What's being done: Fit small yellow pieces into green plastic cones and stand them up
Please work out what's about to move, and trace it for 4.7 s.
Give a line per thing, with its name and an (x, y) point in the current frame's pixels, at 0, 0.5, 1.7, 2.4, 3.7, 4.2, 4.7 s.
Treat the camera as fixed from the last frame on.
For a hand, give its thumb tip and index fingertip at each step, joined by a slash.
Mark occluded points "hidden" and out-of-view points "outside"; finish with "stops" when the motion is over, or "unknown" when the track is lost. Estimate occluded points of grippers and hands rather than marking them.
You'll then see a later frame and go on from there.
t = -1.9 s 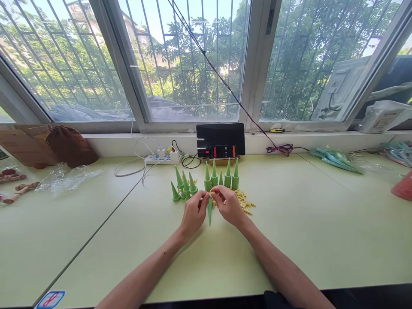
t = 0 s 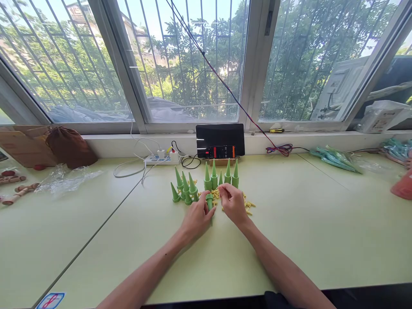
green plastic cone: (209, 205) (210, 205) (206, 193) (208, 193) (206, 196) stops
left hand: (214, 208)/(212, 194) (212, 208)/(212, 196) (210, 199)/(204, 189) (212, 199)/(202, 182) (211, 197)/(205, 184) stops
right hand: (220, 187)/(218, 195) (220, 188)/(218, 196) (220, 188)/(218, 191) (216, 190)/(215, 190) (214, 192)/(212, 194) (215, 191)/(214, 198) (213, 193)/(212, 194)

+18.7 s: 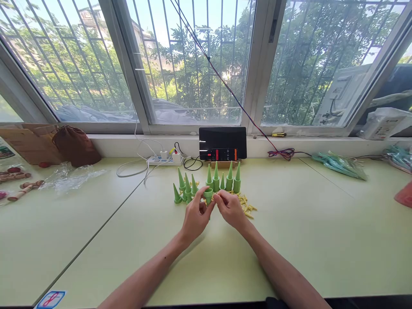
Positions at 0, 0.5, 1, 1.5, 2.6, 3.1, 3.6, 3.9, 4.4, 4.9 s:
right hand: (215, 196)/(217, 205) (216, 194)/(222, 207) (215, 195)/(216, 204) (216, 194)/(223, 206) (216, 194)/(221, 205) (217, 194)/(223, 206) (217, 194)/(224, 206) (217, 193)/(225, 206) (215, 195)/(220, 206) (216, 195)/(223, 206)

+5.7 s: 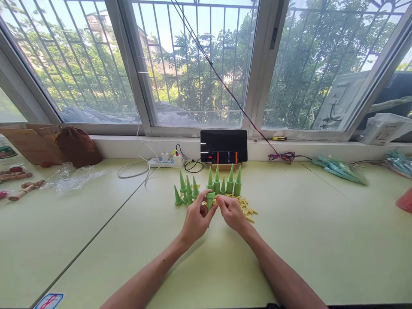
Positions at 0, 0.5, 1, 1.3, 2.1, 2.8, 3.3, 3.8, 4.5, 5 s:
green plastic cone: (210, 203) (210, 202) (210, 203) (210, 203) (210, 204) (210, 211) (210, 212) (210, 212) (215, 206) (217, 211)
left hand: (215, 205)/(212, 192) (216, 205)/(212, 193) (216, 205)/(212, 193) (216, 205)/(212, 193) (216, 206)/(213, 193) (214, 200)/(218, 192) (215, 201)/(219, 195) (215, 199)/(215, 197) (220, 209)/(221, 202) (219, 214)/(214, 220)
right hand: (218, 197)/(225, 210) (217, 196)/(225, 209) (217, 196)/(225, 210) (217, 196)/(226, 210) (217, 196)/(224, 214) (223, 192)/(224, 211) (221, 193)/(221, 212) (214, 200)/(221, 212) (222, 193)/(230, 206) (228, 189)/(230, 204)

